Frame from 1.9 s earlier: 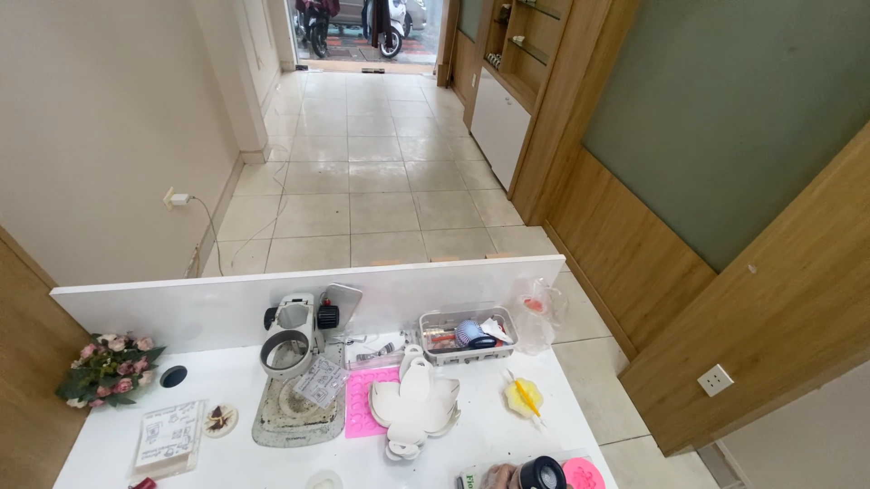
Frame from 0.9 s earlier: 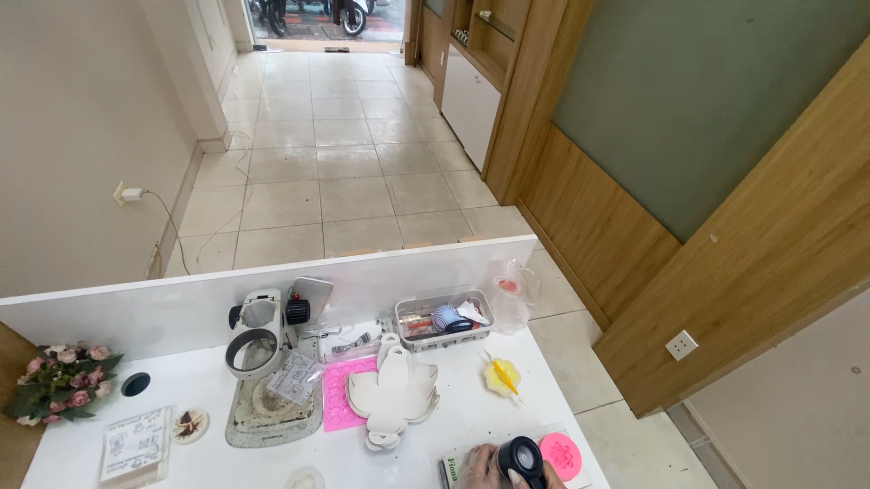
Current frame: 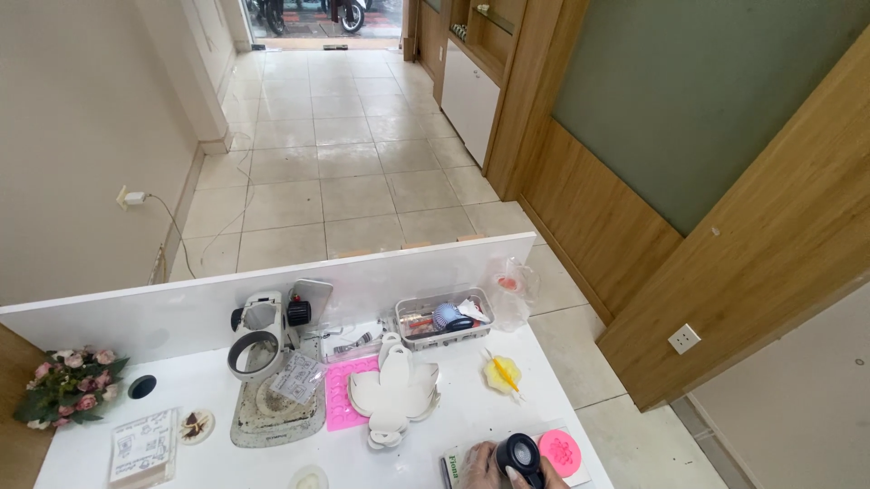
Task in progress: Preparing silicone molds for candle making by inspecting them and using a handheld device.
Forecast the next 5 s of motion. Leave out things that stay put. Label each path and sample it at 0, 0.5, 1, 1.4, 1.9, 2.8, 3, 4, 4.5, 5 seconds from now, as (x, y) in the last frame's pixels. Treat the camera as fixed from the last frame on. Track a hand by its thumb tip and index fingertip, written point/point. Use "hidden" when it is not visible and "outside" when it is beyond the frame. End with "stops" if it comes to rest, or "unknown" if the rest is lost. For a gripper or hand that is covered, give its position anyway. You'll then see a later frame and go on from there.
dark handheld fan: (521, 459) (520, 459) (519, 458) (523, 454) (539, 465) (542, 457) (544, 451) (543, 447) stops
left hand: (500, 447)/(500, 446) (500, 448)/(502, 447) (499, 444)/(497, 439) (489, 443)/(488, 432) (496, 444)/(498, 436) (501, 427)/(502, 428) (504, 426)/(506, 427) (505, 427)/(507, 429) (504, 425)/(501, 425) (500, 423)/(498, 424)

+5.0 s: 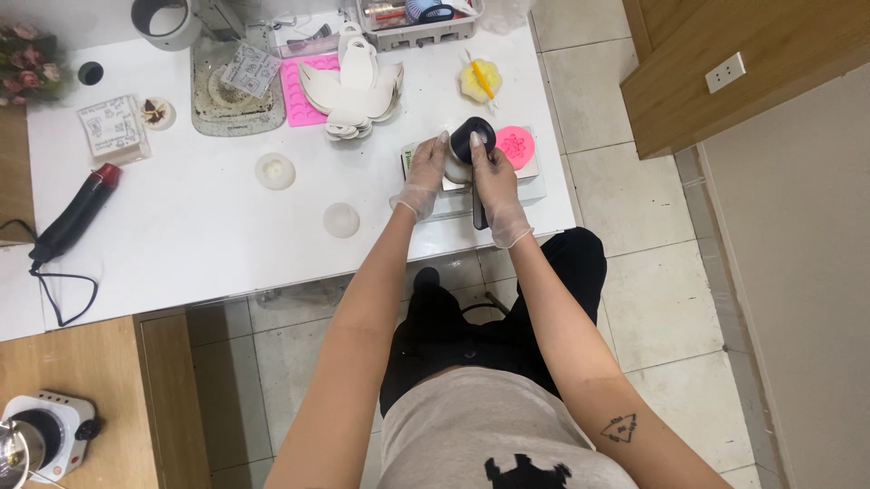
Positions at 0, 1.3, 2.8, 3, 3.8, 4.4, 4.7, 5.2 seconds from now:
dark handheld fan: (473, 147) (463, 159) (457, 157) (457, 155) (464, 162) stops
left hand: (446, 135)/(448, 141) (434, 144)/(435, 145) (438, 157)/(434, 142) (438, 155)/(436, 141) (439, 148)/(440, 149) stops
right hand: (476, 136)/(472, 156) (460, 153)/(464, 155) (453, 151)/(462, 156) (451, 153)/(459, 158) (451, 164)/(460, 170) (454, 164)/(468, 168) (454, 166)/(467, 171) (454, 162)/(464, 164)

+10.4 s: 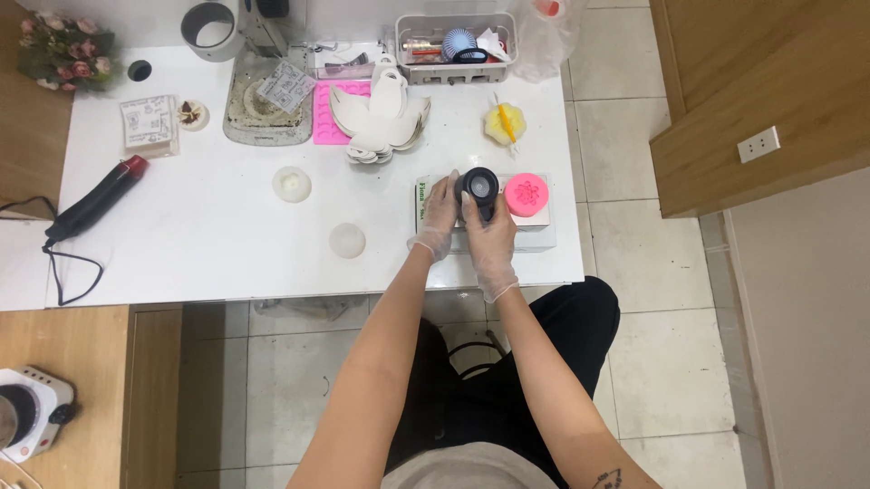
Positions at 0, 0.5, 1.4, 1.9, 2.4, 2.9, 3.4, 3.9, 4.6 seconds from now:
dark handheld fan: (480, 192) (479, 191) (492, 195) (568, 228) (536, 230) (534, 231) (512, 207) (502, 191) (500, 195)
left hand: (455, 178)/(455, 175) (460, 197)/(459, 175) (454, 173)/(456, 173) (471, 227)/(474, 164) (482, 223)/(477, 165) (494, 210)/(455, 166) (468, 173)/(454, 171) (464, 171)/(454, 168) (467, 169)/(464, 164)
right hand: (465, 197)/(480, 192) (465, 197)/(480, 191) (490, 196)/(492, 191) (589, 226)/(558, 235) (556, 226)/(529, 239) (552, 227)/(526, 240) (528, 199)/(508, 209) (518, 187)/(503, 186) (513, 186)/(492, 192)

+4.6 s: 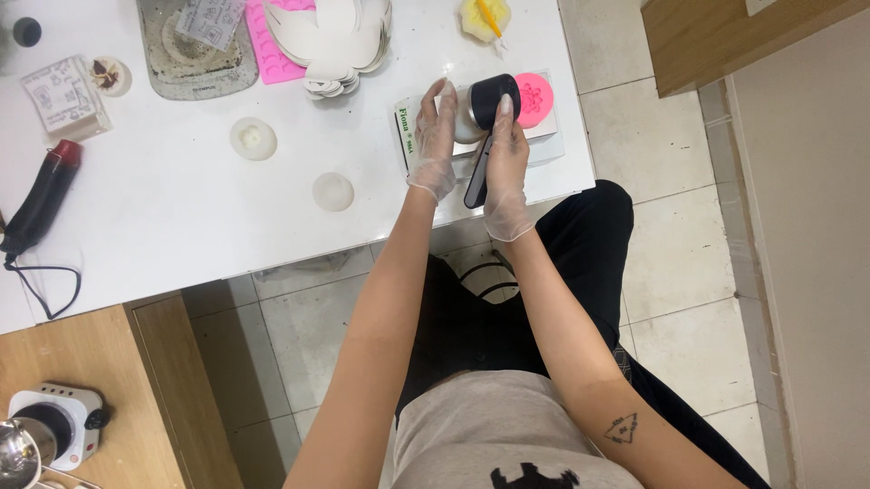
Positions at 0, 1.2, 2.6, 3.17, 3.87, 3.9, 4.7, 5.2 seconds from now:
left hand: (447, 88)/(441, 81) (444, 92)/(448, 84) (437, 89)/(434, 93) (439, 87)/(442, 92) (432, 92)/(429, 97) (432, 92)/(429, 97) (432, 90)/(436, 97) (430, 90)/(436, 95)

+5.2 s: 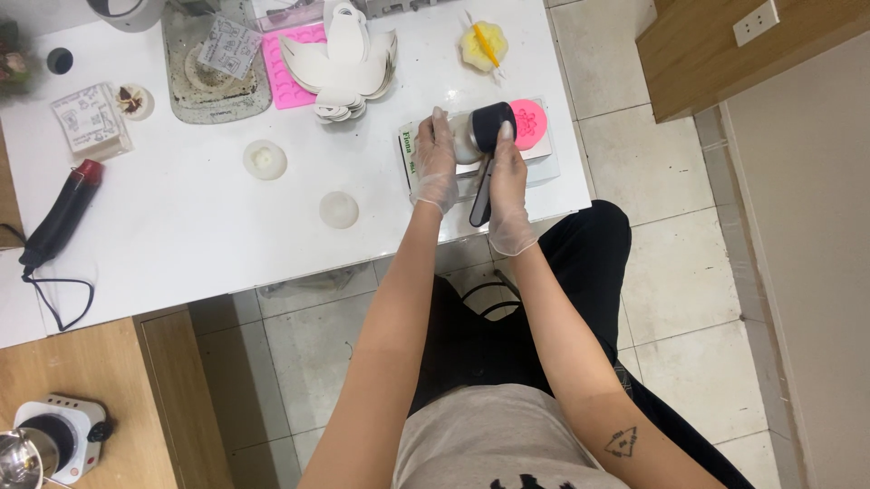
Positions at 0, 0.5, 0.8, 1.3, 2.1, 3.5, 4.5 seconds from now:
dark handheld fan: (491, 137) (515, 141) (497, 138) (490, 139) stops
right hand: (506, 127)/(482, 141) (553, 119)/(516, 163) (523, 118)/(489, 152) (505, 121)/(483, 147) (496, 119)/(481, 140) stops

